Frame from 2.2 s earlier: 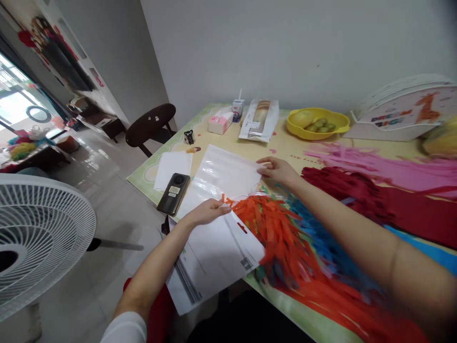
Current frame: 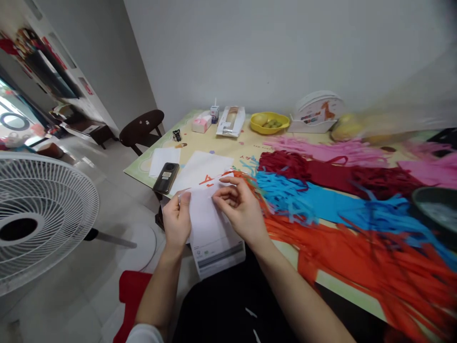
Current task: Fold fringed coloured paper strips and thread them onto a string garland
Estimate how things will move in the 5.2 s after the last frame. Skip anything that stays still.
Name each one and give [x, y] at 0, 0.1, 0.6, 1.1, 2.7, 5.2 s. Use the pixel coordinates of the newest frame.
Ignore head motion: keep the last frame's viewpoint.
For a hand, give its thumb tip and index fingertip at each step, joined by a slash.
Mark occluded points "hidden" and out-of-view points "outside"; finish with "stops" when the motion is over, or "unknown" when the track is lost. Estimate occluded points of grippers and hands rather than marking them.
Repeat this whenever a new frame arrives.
white printed garland packaging bag: [213, 229] [214, 229] [177, 190] [175, 206] [209, 187] [254, 225]
bundle of multicoloured fringed paper strips: [246, 186] [246, 186] [246, 186] [223, 191] [232, 246] [342, 276]
left hand: [189, 192]/[195, 196] [187, 197]/[193, 199] [149, 204]/[158, 195] [166, 204]/[149, 196] [211, 209]/[214, 202] [204, 227]/[202, 211]
right hand: [214, 196]/[219, 180] [218, 200]/[224, 180] [205, 217]/[196, 193] [235, 191]/[228, 179] [238, 227]/[223, 218] [336, 233]/[313, 217]

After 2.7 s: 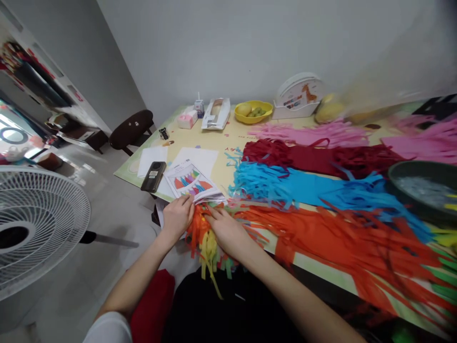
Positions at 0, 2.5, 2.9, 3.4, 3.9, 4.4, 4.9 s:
white printed garland packaging bag: [190, 184] [221, 217] [234, 193] [281, 224] [339, 270] [255, 229] [257, 237]
bundle of multicoloured fringed paper strips: [210, 238] [276, 256] [288, 177] [339, 213] [411, 288] [285, 217] [289, 210]
left hand: [192, 205]/[195, 198] [182, 223]/[183, 208] [217, 225]/[216, 211] [249, 244]/[245, 226] [257, 256]/[263, 257] [240, 247]/[236, 239] [245, 253]/[239, 239]
right hand: [216, 220]/[205, 212] [276, 217]/[260, 204] [239, 212]/[243, 197] [272, 247]/[273, 240] unknown

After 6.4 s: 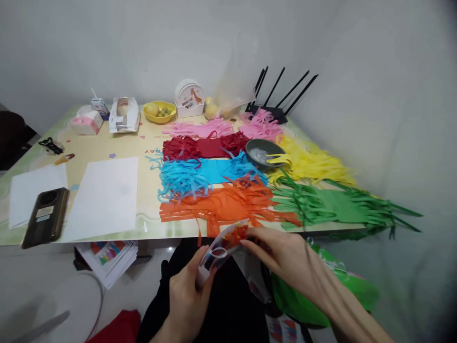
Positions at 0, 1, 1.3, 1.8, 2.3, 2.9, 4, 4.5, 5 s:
white printed garland packaging bag: [218, 252] [210, 254] [209, 254] [206, 256] [209, 250] [212, 258] [214, 267] [209, 272] [205, 268]
bundle of multicoloured fringed paper strips: [233, 237] [220, 240] [219, 238] [216, 242] [227, 238] [226, 235] hidden hidden hidden
left hand: [210, 268]/[204, 248] [206, 272]/[200, 253] [205, 272]/[200, 253] [205, 271]/[203, 254] [209, 272]/[203, 252] [200, 254]/[195, 250] [209, 257]/[203, 246] [203, 251]/[197, 246] [197, 253]/[190, 246]
right hand: [242, 243]/[239, 239] [231, 219]/[233, 221] [231, 222]/[231, 225] [225, 225]/[223, 229] [209, 266]/[211, 267] [251, 224]/[249, 218] [206, 248]/[204, 255] [194, 244]/[187, 245] [228, 226]/[223, 223]

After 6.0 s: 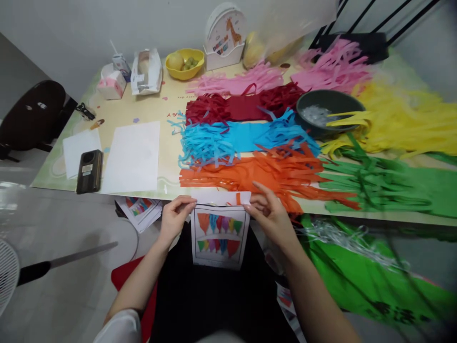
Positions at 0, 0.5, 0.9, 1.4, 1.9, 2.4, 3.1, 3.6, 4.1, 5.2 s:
white printed garland packaging bag: [220, 232] [218, 236] [219, 236] [220, 237] [219, 239] [219, 239] [222, 239] [175, 242] [132, 256] [139, 235]
large glossy white sticker sheet: [132, 157] [132, 157] [132, 157] [132, 157] [132, 157] [132, 157] [132, 157] [132, 157] [143, 185] [161, 189]
left hand: [195, 204]/[196, 202] [196, 206]/[200, 201] [200, 214]/[205, 210] [203, 208]/[208, 206] [203, 211]/[207, 208] [197, 218]/[209, 214] [215, 220]/[219, 214] [170, 227]/[175, 219] [139, 233]/[146, 230] [150, 214]/[154, 213]
right hand: [245, 206]/[248, 191] [244, 209]/[234, 204] [238, 213]/[232, 208] [238, 210]/[231, 209] [239, 211]/[229, 211] [244, 219]/[230, 214] [237, 220]/[226, 212] [192, 204]/[183, 199] [164, 204]/[154, 192] [147, 174]/[138, 168]

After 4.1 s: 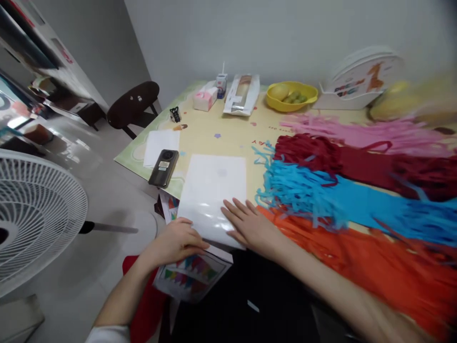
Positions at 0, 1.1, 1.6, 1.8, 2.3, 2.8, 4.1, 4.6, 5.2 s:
white printed garland packaging bag: [193, 272] [197, 249] [196, 251] [199, 255] [195, 256] [195, 256] [260, 294] [318, 336] [315, 333]
large glossy white sticker sheet: [214, 197] [232, 209] [227, 205] [221, 207] [221, 200] [222, 199] [218, 180] stops
left hand: [207, 252]/[211, 250] [215, 232]/[218, 233] [215, 234]/[218, 234] [214, 238]/[217, 238] [213, 234]/[215, 232] [212, 233]/[215, 231] [257, 246]/[257, 236] [305, 278]/[325, 277] [296, 275]/[306, 262]
right hand: [228, 227]/[220, 209] [220, 187]/[212, 177] [208, 195]/[199, 187] [205, 192]/[197, 182] [197, 178]/[189, 174] [195, 177]/[189, 175] [247, 179]/[250, 162] [343, 296]/[343, 268] [324, 279]/[327, 258]

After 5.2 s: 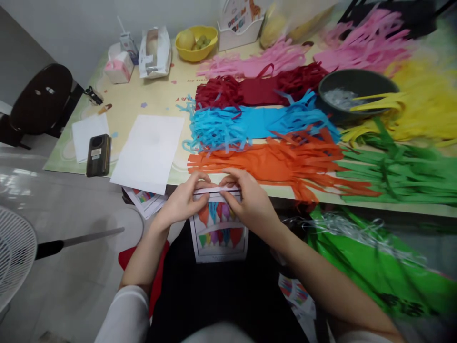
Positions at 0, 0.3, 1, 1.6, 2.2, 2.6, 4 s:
white printed garland packaging bag: [220, 227] [220, 228] [227, 220] [246, 198] hidden hidden hidden
large glossy white sticker sheet: [149, 152] [149, 152] [149, 152] [149, 152] [146, 147] [138, 141] [152, 111]
left hand: [207, 197]/[210, 185] [208, 197]/[214, 188] [219, 199]/[225, 187] [238, 200]/[229, 173] [166, 170]/[161, 158] [172, 152]/[165, 140] [264, 172]/[262, 166]
right hand: [223, 190]/[219, 175] [226, 195]/[218, 193] [233, 210]/[232, 199] [253, 209]/[259, 196] unknown

